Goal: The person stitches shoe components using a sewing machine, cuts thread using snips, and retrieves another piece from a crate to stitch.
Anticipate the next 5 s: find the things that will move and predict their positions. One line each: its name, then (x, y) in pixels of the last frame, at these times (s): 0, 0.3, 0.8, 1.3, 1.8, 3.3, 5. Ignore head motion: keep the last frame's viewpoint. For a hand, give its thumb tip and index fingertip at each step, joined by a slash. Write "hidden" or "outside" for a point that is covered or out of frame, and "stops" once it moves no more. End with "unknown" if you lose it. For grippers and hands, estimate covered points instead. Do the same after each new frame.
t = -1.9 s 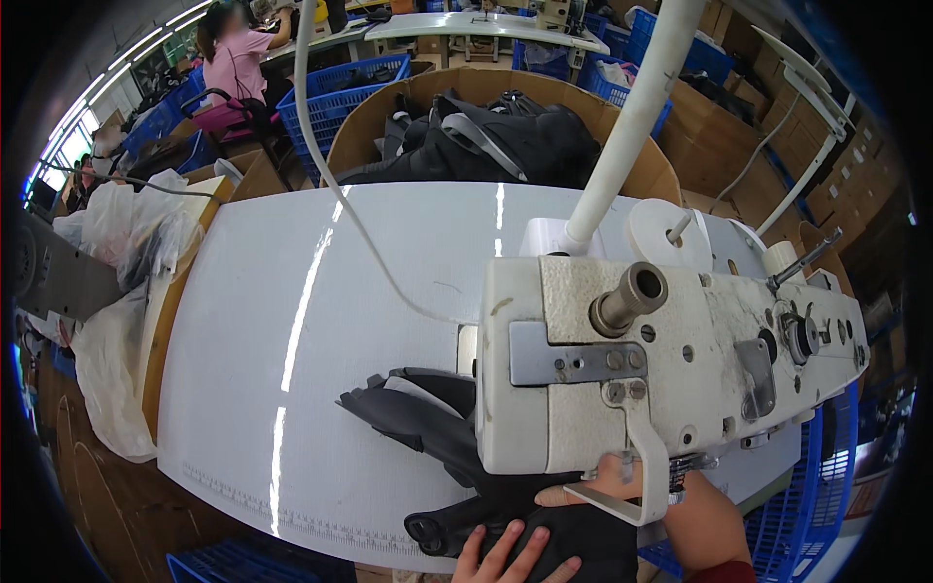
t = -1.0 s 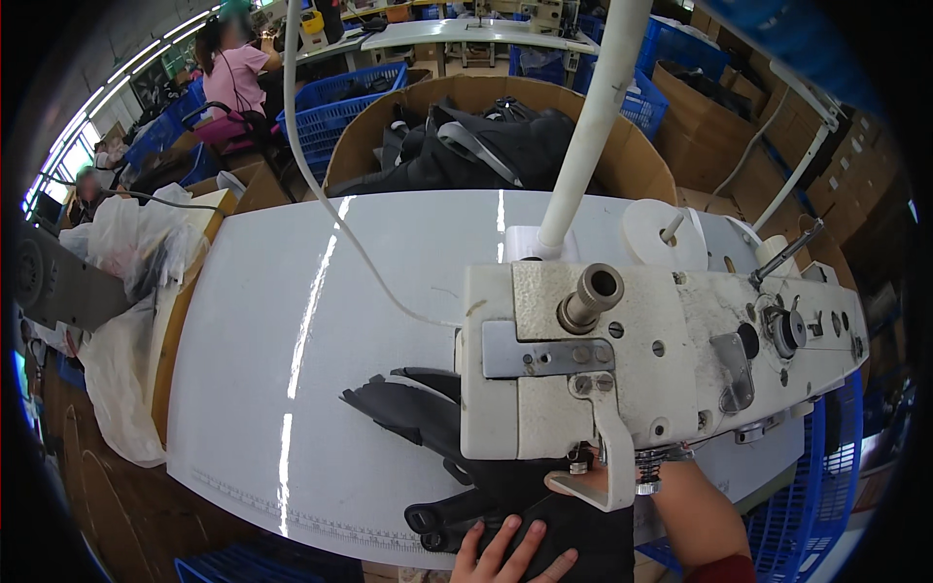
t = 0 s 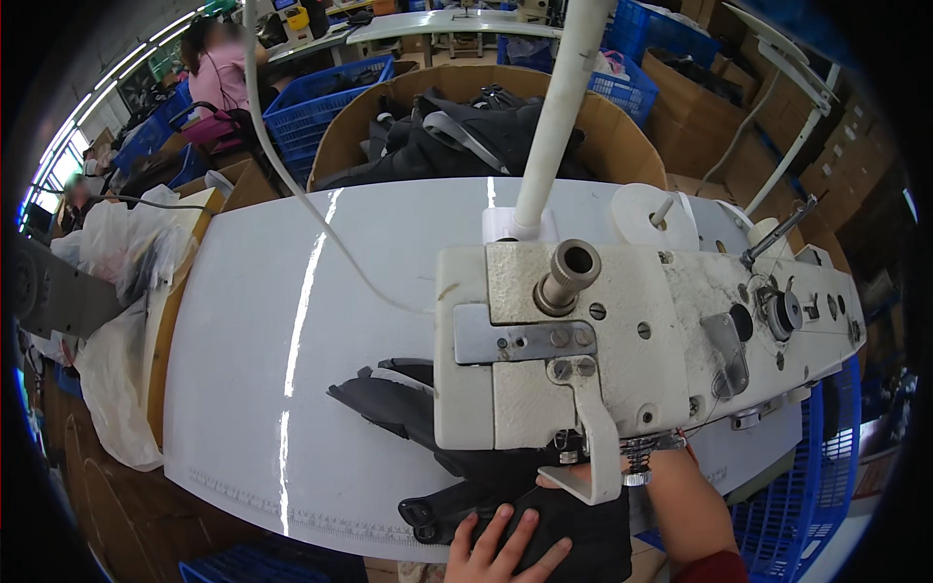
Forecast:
black boot upper with gray lining: (499, 475) (502, 484) (473, 478) (521, 488) (524, 492) (465, 518) hidden
left hand: (533, 569)/(565, 540) (532, 572)/(561, 542) (525, 566)/(556, 537) (527, 568)/(554, 535) (523, 566)/(556, 535) (434, 576)/(388, 516) (388, 475)/(386, 461)
right hand: (538, 473)/(526, 446) (533, 486)/(520, 457) (533, 477)/(516, 443) (533, 475)/(519, 445) (531, 474)/(522, 444) (492, 559)/(504, 498) (734, 472)/(745, 460)

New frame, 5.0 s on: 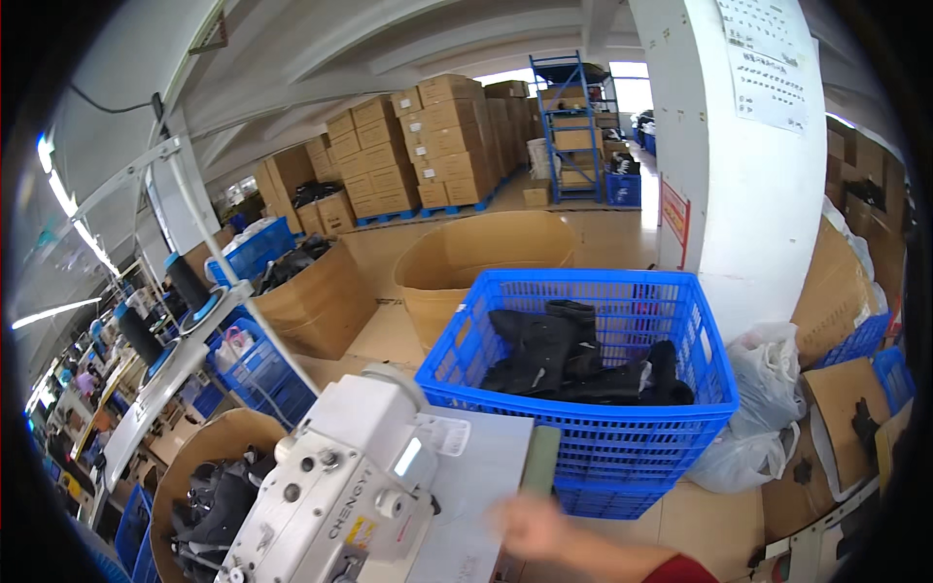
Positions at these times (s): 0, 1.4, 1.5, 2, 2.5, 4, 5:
black boot upper with gray lining: hidden (590, 276) (619, 283) (561, 477) (550, 482) outside outside
right hand: (493, 534)/(489, 520) (637, 317)/(633, 304) (667, 325)/(660, 307) (660, 516)/(636, 475) (650, 522)/(622, 478) outside outside

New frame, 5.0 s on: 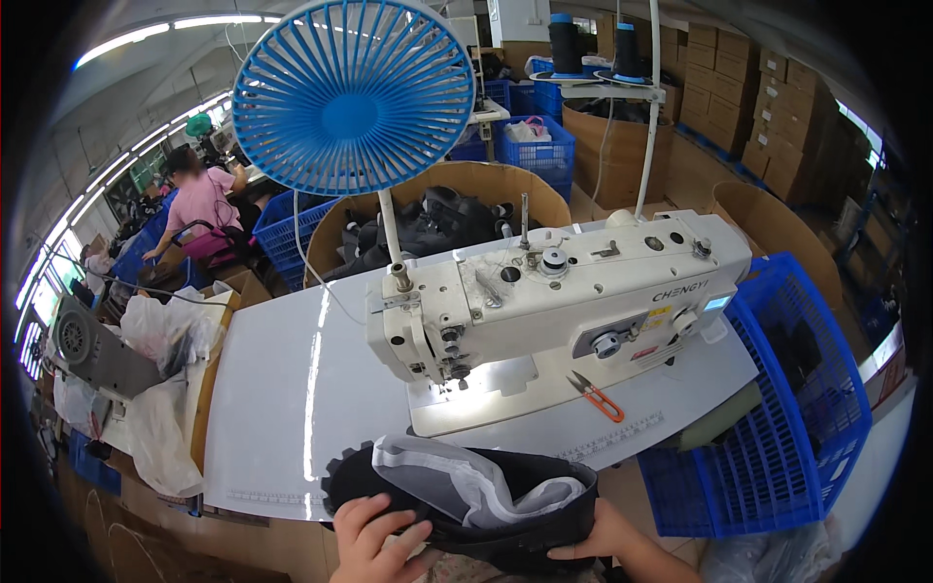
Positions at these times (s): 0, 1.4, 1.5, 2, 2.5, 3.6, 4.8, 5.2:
black boot upper with gray lining: (474, 507) (340, 565) (322, 568) (382, 526) (482, 501) (547, 501) (512, 523) (539, 526)
left hand: (434, 547)/(427, 520) outside outside outside outside (440, 566)/(465, 539) (440, 395)/(436, 390) (437, 390)/(433, 383)
right hand: (551, 557)/(543, 504) outside/(394, 567) outside/(385, 572) outside (494, 563)/outside outside/(484, 553) (505, 559)/(512, 508) (492, 514)/(491, 475)

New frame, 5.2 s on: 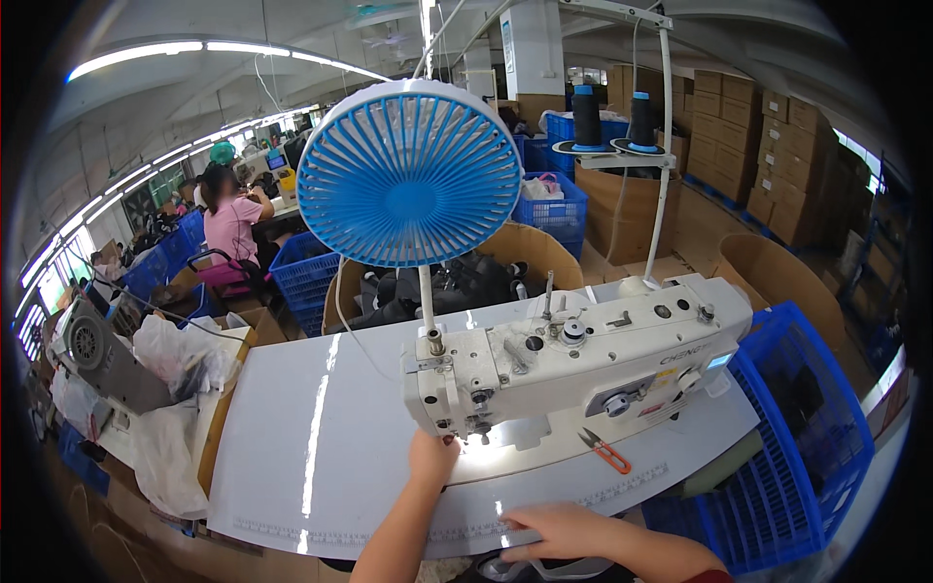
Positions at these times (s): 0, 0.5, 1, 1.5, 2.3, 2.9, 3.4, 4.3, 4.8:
black boot upper with gray lining: (547, 568) (589, 554) (589, 554) (589, 554) (589, 554) (535, 578) outside (514, 572) (511, 554)
left hand: (451, 442)/(449, 434) (457, 429)/(448, 438) (458, 431)/(464, 432) (470, 441)/(465, 439) (449, 447)/(443, 446) (470, 543)/(469, 536) outside/(506, 580) (416, 571)/(412, 560) outside/(419, 558)
right hand: (505, 556)/(503, 521) (401, 482)/(448, 431) (405, 452)/(440, 419) (440, 471)/(447, 441) (478, 467)/(469, 457) outside/(573, 569) outside (549, 577)/(552, 558) (529, 563)/(526, 543)

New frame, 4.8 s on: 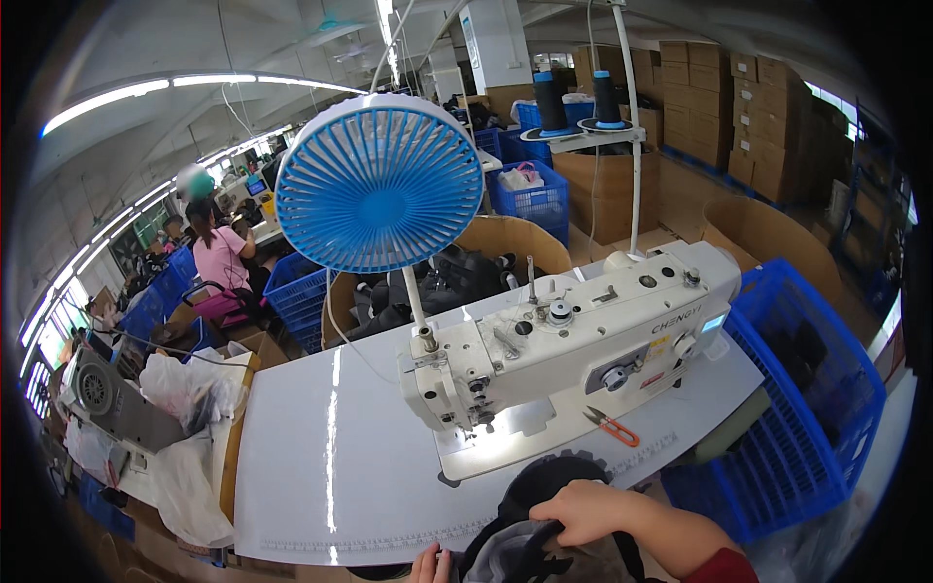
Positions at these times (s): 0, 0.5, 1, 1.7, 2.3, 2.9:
black boot upper with gray lining: (532, 539) (472, 522) (463, 519) (472, 511) (480, 501) (486, 504)
left hand: outside/(442, 553) (422, 529)/(423, 517) (415, 518)/(412, 507) (458, 517)/(426, 468) (478, 525)/(465, 470) (481, 525)/(467, 473)
right hand: (550, 546)/(545, 526) (516, 516)/(506, 483) (500, 497)/(469, 466) (510, 485)/(503, 479) (522, 484)/(508, 473) (528, 492)/(496, 465)

